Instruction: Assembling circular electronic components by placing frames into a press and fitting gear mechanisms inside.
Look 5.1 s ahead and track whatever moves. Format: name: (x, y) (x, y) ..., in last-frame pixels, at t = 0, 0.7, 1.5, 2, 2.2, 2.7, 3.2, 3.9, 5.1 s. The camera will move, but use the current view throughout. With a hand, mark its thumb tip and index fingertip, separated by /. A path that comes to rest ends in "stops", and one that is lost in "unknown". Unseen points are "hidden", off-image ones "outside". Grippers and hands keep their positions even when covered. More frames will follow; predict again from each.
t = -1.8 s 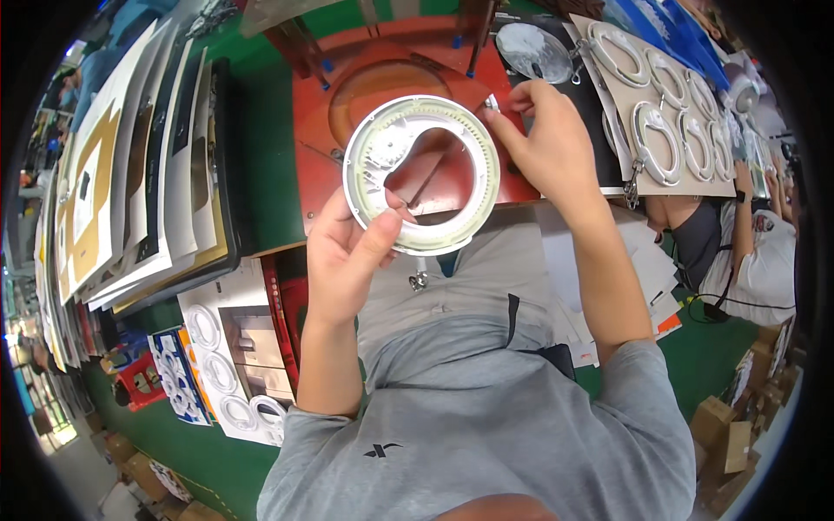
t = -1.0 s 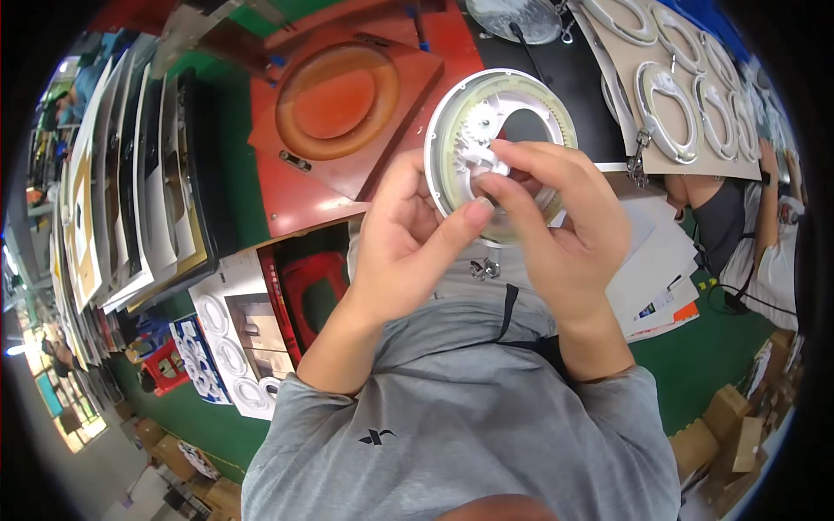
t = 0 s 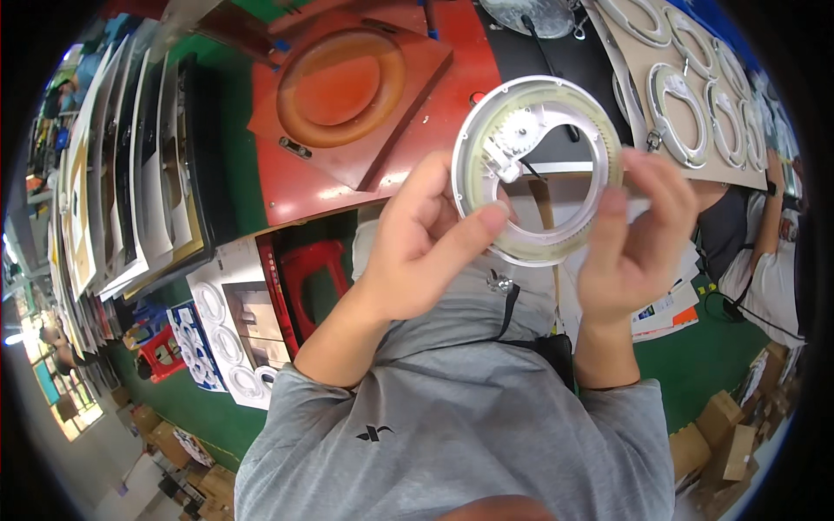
white ring housing with gear: (537, 169) (542, 188) (559, 195) (628, 201) (640, 205) (731, 216) (773, 180) (769, 175) (776, 189)
small white plastic gear part: (500, 162) (495, 172) (521, 165) (617, 168) (633, 170) hidden hidden hidden hidden
left hand: (496, 215)/(497, 165) (475, 163)/(492, 141) (549, 192)/(535, 123) (626, 191)/(628, 121) (638, 190)/(641, 127) (599, 257)/(612, 213) (439, 202)/(443, 201) (437, 197)/(441, 195) (447, 177)/(441, 169)
right hand: (595, 182)/(623, 144) (607, 215)/(585, 179) (621, 215)/(593, 193) (661, 228)/(639, 211) (669, 235)/(648, 216) (751, 256)/(738, 232) (781, 203)/(773, 190) (778, 194)/(769, 184) (782, 210)/(776, 195)

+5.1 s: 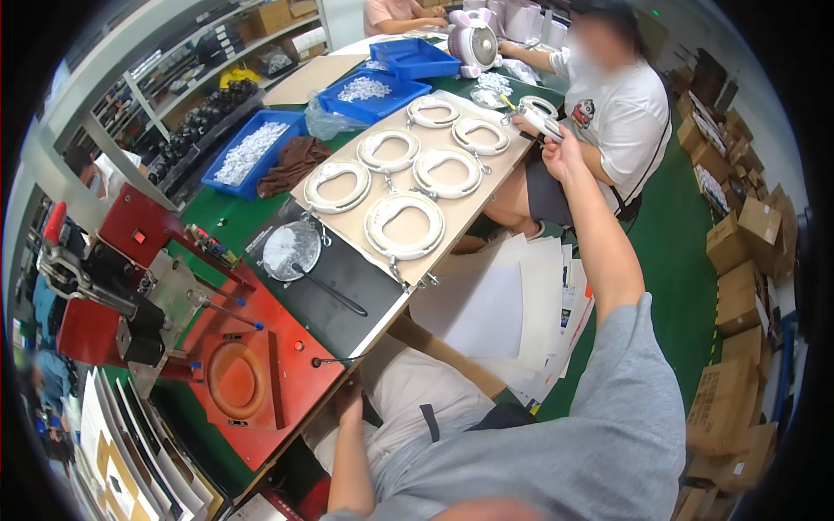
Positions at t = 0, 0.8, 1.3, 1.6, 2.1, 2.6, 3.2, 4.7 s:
white ring housing with gear: (542, 122) (546, 118) (545, 121) (550, 119) (561, 116) (566, 106) (499, 118) (447, 149)
white ring housing with gear and strap: hidden hidden hidden hidden (578, 5) (578, 5) (578, 5) (571, 36)
left hand: (358, 379)/(352, 377) (392, 396)/(385, 404) (365, 387)/(370, 394) (366, 388)/(370, 397) (372, 386)/(376, 396) (373, 391)/(374, 396) (444, 176)/(453, 183) (422, 146)/(430, 161)
right hand: (559, 124)/(546, 126) (564, 122)/(553, 124) (562, 122)/(550, 123) (567, 123)/(554, 127) (578, 119)/(567, 125) (588, 110)/(578, 117) (531, 105)/(519, 119) (592, 38)/(578, 41)

